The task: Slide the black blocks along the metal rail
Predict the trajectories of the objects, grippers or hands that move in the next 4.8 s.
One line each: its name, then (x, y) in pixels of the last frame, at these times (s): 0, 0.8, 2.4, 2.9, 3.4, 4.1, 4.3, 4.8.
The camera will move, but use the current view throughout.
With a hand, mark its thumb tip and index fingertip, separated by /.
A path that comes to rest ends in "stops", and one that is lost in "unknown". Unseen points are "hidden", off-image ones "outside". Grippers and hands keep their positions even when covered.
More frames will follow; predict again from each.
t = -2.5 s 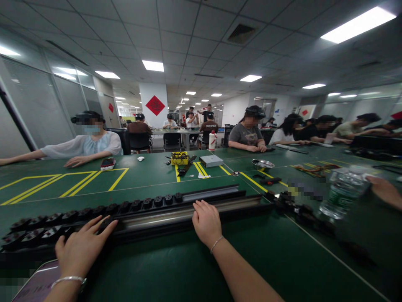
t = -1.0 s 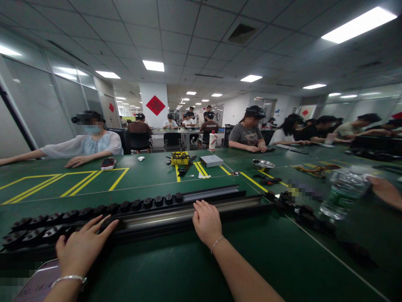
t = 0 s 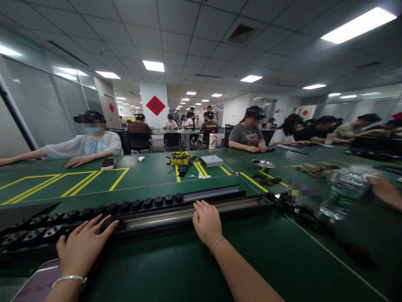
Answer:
left hand: (75, 228)/(87, 208) (64, 232)/(86, 213) (74, 227)/(91, 207) unknown

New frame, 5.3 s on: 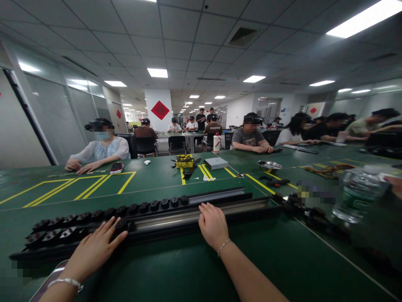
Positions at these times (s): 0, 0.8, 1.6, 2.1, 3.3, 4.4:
left hand: (117, 241)/(122, 226) (125, 244)/(118, 224) (128, 245)/(120, 224) (129, 238)/(120, 221) (137, 231)/(126, 217) (147, 226)/(136, 212)
right hand: (202, 214)/(197, 206) (202, 214)/(197, 206) (202, 214)/(198, 206) (202, 213)/(198, 206) (203, 207)/(201, 201) (207, 200)/(208, 200)

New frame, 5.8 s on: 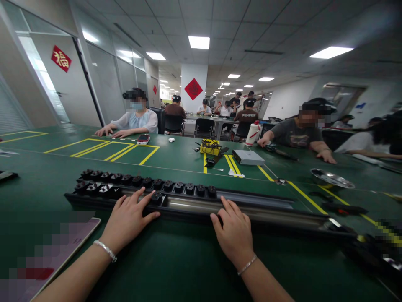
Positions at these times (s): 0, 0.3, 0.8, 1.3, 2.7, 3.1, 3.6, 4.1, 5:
black block with metal top: (157, 198) (157, 198) (157, 198) (156, 198) (161, 199) (163, 199) (165, 199) (167, 201) (167, 201)
left hand: (157, 213)/(152, 192) (158, 215)/(152, 193) (157, 214)/(152, 193) (157, 214)/(153, 195) (161, 214)/(161, 196) stops
right hand: (213, 214)/(216, 221) (213, 215)/(216, 222) (211, 215)/(213, 221) (208, 217)/(206, 212) (207, 219)/(207, 214) (206, 221)/(206, 204) stops

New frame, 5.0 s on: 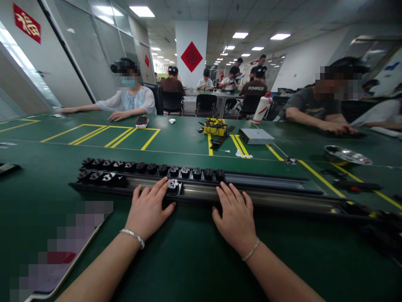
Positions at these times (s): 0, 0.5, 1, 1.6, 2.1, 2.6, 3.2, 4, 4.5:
left hand: (172, 201)/(170, 182) (174, 202)/(171, 184) (178, 198)/(175, 182) (180, 202)/(175, 179) (183, 206)/(178, 184) (189, 208)/(179, 183) (188, 206)/(178, 182) (188, 204)/(183, 184) (189, 203)/(184, 183)

